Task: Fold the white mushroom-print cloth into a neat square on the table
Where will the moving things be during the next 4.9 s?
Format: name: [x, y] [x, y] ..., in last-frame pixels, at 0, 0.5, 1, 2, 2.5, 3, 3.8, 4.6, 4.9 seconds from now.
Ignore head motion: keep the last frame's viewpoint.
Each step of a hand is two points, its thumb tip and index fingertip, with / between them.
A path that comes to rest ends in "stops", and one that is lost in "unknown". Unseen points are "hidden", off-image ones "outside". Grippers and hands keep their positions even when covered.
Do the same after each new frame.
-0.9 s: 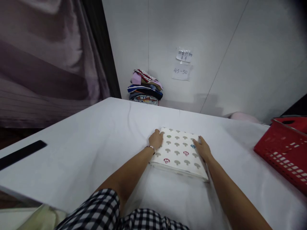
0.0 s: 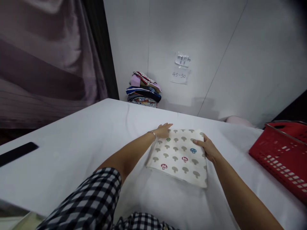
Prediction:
white mushroom-print cloth: [179, 156] [180, 141] [173, 149] [170, 149] [172, 150] stops
left hand: [167, 135]/[173, 125] [163, 126]/[167, 124] [156, 165]/[160, 163] [157, 166]/[157, 164] [155, 146]/[151, 148] [155, 146]/[151, 148] [156, 142]/[151, 144] [151, 137]/[150, 144] [150, 152]/[146, 156]
right hand: [194, 140]/[194, 133] [201, 136]/[205, 119] [195, 168]/[189, 160] [180, 170]/[177, 160] [165, 169]/[162, 157] [164, 171]/[161, 159] stops

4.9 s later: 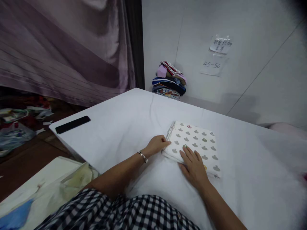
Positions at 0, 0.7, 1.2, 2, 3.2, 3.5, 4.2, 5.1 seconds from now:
left hand: [170, 142]/[165, 144] [171, 147]/[166, 149] [169, 146]/[165, 147] [168, 145]/[164, 150] [177, 131]/[171, 134] [174, 128]/[171, 131] unknown
right hand: [182, 163]/[180, 151] [182, 163]/[180, 152] [182, 164]/[180, 153] [183, 164]/[179, 154] [184, 160]/[181, 150] [198, 143]/[199, 137] [200, 135]/[202, 131] [181, 158]/[180, 149]

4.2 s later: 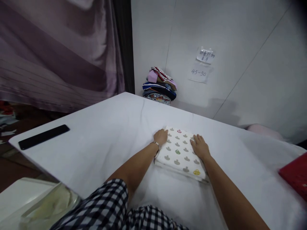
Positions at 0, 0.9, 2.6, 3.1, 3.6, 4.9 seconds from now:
white mushroom-print cloth: [181, 151] [184, 152] [184, 155] [186, 157] [191, 158] [194, 159]
right hand: [192, 140]/[194, 136] [175, 167]/[173, 157] [212, 149]/[220, 142] [209, 169]/[219, 162] [217, 172]/[217, 164] [224, 201]/[217, 194]

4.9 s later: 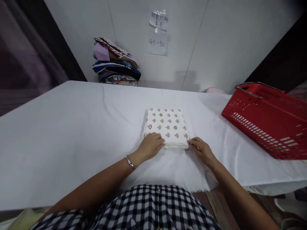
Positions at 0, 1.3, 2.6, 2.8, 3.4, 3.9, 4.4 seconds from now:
left hand: [164, 144]/[162, 145] [188, 148]/[185, 145] [184, 147]/[184, 146] [184, 148]/[182, 147] [181, 147]/[179, 146] [179, 149]/[177, 148] [168, 145]/[168, 147]
right hand: [190, 144]/[186, 143] [191, 150]/[188, 146] [188, 149]/[187, 147] stops

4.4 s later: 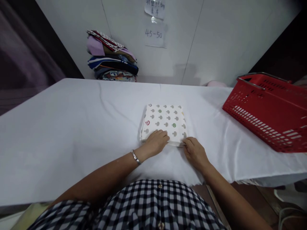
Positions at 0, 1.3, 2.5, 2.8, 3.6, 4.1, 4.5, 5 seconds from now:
left hand: [167, 141]/[166, 143] [167, 140]/[164, 144] [162, 145]/[164, 146] [162, 146]/[161, 145] [156, 145]/[153, 146] [149, 145]/[147, 145] [145, 142]/[143, 141] [151, 141]/[149, 144]
right hand: [186, 146]/[182, 142] [181, 143]/[179, 145] [179, 148]/[175, 145] [176, 146]/[172, 145] [171, 147]/[167, 145] [167, 149]/[163, 145] [167, 148]/[162, 146] [188, 138]/[179, 135]

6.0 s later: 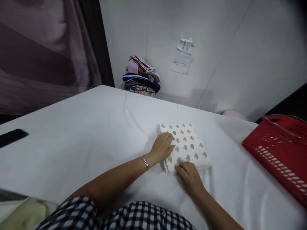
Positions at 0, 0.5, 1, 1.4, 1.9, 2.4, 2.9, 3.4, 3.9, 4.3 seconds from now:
left hand: [172, 146]/[175, 141] [183, 162]/[185, 152] [185, 167]/[189, 158] [185, 167]/[189, 159] [182, 167]/[189, 164] [182, 169]/[189, 165] [183, 173]/[189, 166] [162, 147]/[163, 147] [164, 145]/[162, 146] [165, 142]/[163, 147]
right hand: [181, 171]/[175, 168] [212, 163]/[207, 159] [212, 166]/[207, 161] [211, 166]/[208, 164] [212, 167]/[208, 164] [194, 159]/[194, 147] [189, 149]/[190, 139] [185, 148]/[184, 142] [166, 153]/[167, 154] [166, 156]/[166, 158]

